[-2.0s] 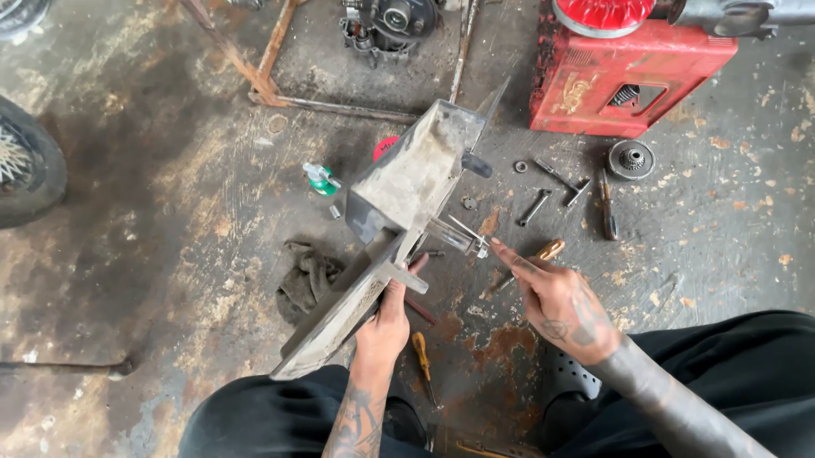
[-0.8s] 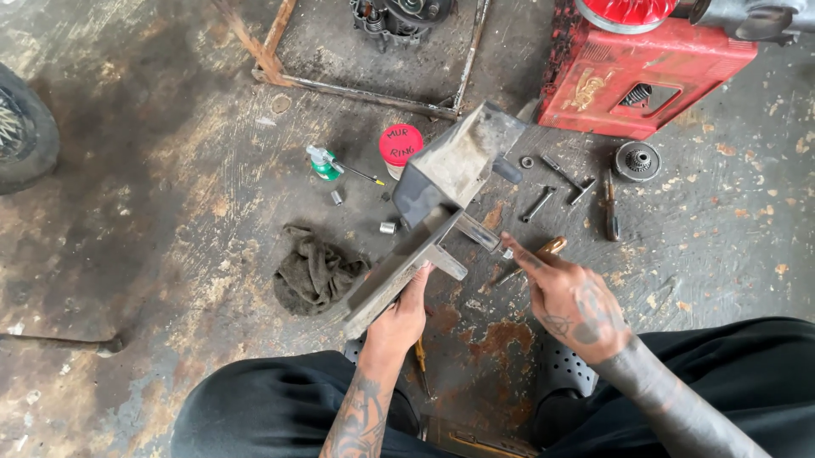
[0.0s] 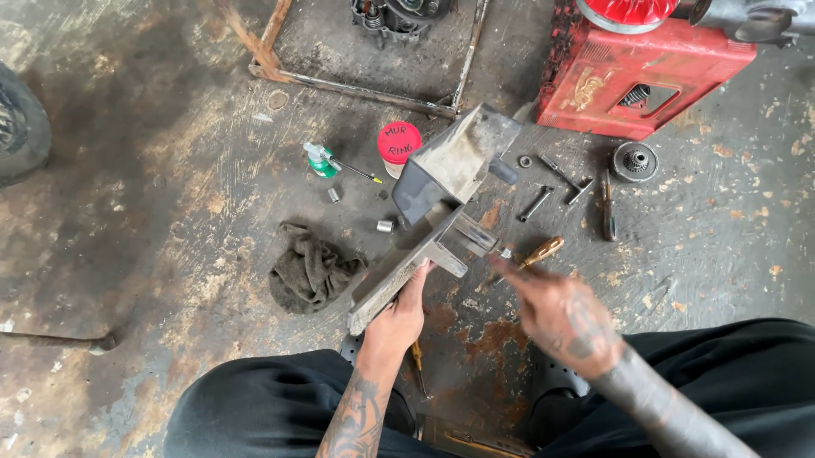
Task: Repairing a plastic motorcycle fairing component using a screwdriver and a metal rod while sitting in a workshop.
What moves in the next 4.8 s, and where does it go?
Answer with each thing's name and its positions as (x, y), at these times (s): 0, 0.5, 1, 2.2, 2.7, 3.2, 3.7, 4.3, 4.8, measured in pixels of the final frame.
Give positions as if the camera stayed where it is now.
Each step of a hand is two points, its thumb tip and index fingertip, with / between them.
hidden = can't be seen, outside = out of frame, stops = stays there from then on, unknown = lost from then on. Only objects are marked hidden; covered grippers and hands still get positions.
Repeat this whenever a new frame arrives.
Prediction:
grey plastic motorcycle fairing: (430, 210) (418, 217) (431, 221) (410, 219) (413, 219) (409, 221) (408, 222) (378, 214) (405, 213)
thin metal rod tool: (479, 251) (467, 277) (469, 272) (468, 276) (472, 266) (474, 264) (478, 262) (502, 232) (487, 242)
left hand: (426, 270)/(422, 248) (419, 270)/(416, 247) (425, 276)/(414, 251) (419, 275)/(415, 257) (423, 271)/(427, 266) (417, 274)/(420, 256) (418, 274)/(428, 262) (396, 259)/(410, 254) (418, 268)/(427, 257)
right hand: (531, 285)/(494, 254) (518, 304)/(482, 272) (522, 298)/(487, 275) (517, 301)/(483, 287) (522, 292)/(490, 278) (522, 303)/(485, 270) (527, 295)/(489, 262) (549, 278)/(516, 240) (531, 290)/(497, 256)

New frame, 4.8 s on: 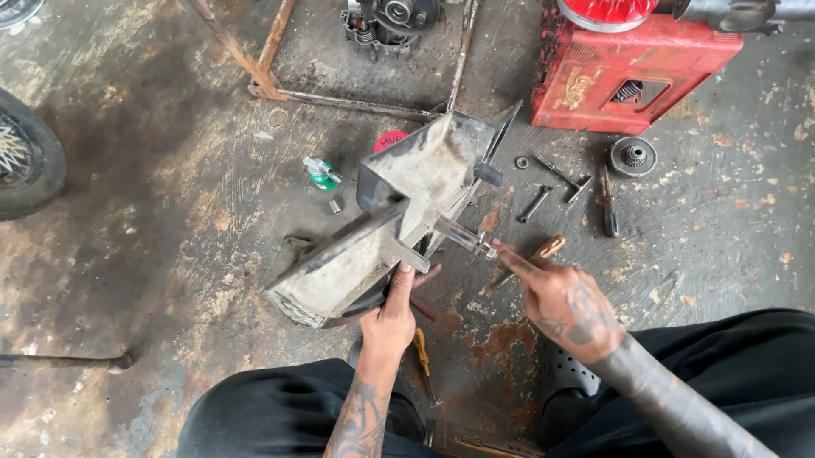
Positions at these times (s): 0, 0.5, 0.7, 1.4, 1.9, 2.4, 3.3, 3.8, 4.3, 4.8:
grey plastic motorcycle fairing: (397, 216) (403, 216) (393, 215) (445, 227) (418, 195) (439, 258) (401, 211) (398, 204) (392, 216) (391, 219)
thin metal rod tool: (481, 242) (483, 242) (470, 258) (564, 179) (596, 175) (551, 226) (480, 266) (457, 274) (452, 269) (451, 271)
left hand: (413, 270)/(421, 259) (416, 274)/(427, 273) (408, 267)/(422, 252) (418, 253)/(414, 213) (405, 245)/(400, 243) (375, 234)/(373, 232) (367, 253)/(382, 239) (384, 268)/(389, 257) stops
right hand: (527, 288)/(491, 255) (529, 291)/(492, 263) (524, 297)/(492, 276) (581, 217)/(571, 208) (592, 214)/(586, 194) (550, 264)/(549, 264) (520, 308)/(500, 279) (504, 323)/(469, 279) (503, 317)/(465, 275) (503, 314)/(464, 274)

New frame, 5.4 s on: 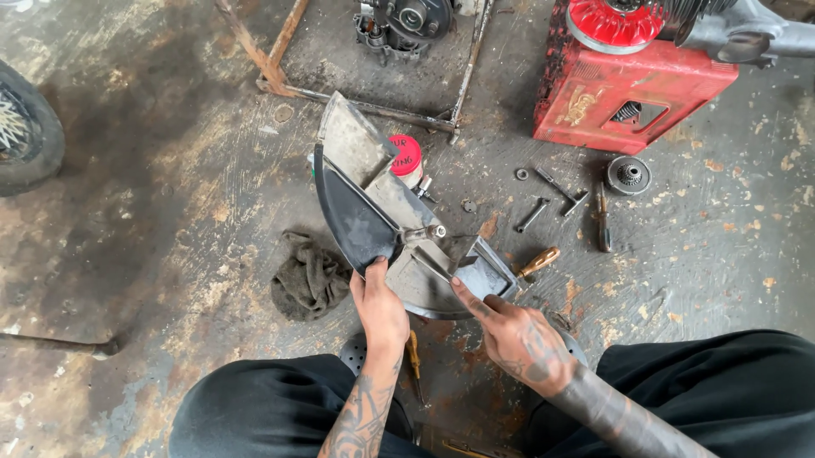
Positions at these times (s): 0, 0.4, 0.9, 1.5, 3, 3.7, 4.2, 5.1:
thin metal rod tool: (441, 271) (438, 284) (431, 283) (437, 273) (447, 276) (421, 298) (420, 299) (433, 289)
left hand: (374, 266)/(384, 256) (377, 264)/(386, 255) (374, 267)/(381, 257) (375, 269)/(381, 256) (372, 272)/(373, 259) (388, 282)/(390, 261) (385, 285)/(387, 261) (381, 278)/(383, 257)
right hand: (494, 328)/(454, 277) (489, 320)/(452, 282) (486, 327)/(449, 282) (491, 329)/(453, 283) (489, 321)/(461, 283) (486, 334)/(449, 291) (480, 329)/(444, 291) (491, 322)/(453, 280)

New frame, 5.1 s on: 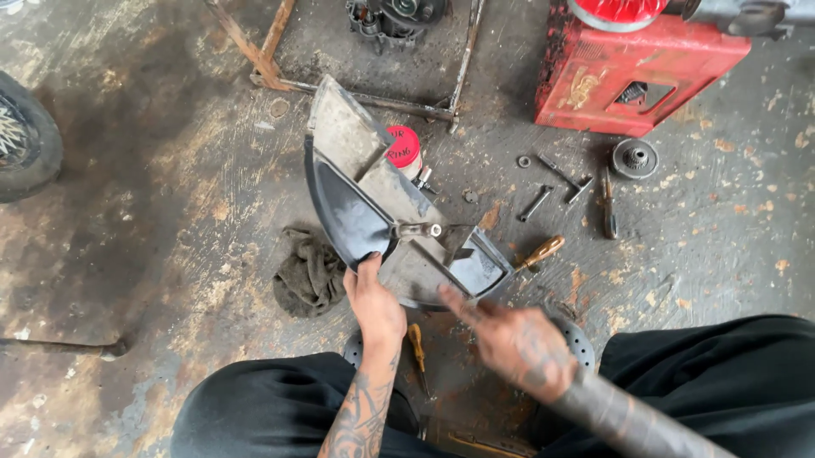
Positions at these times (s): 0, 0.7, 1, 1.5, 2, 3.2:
thin metal rod tool: (430, 285) (433, 280) (414, 298) stops
left hand: (378, 274)/(379, 253) (374, 264)/(377, 252) (368, 265)/(376, 254) (368, 264)/(375, 253) stops
right hand: (490, 317)/(450, 275) (489, 313)/(448, 275) (480, 324)/(440, 287) stops

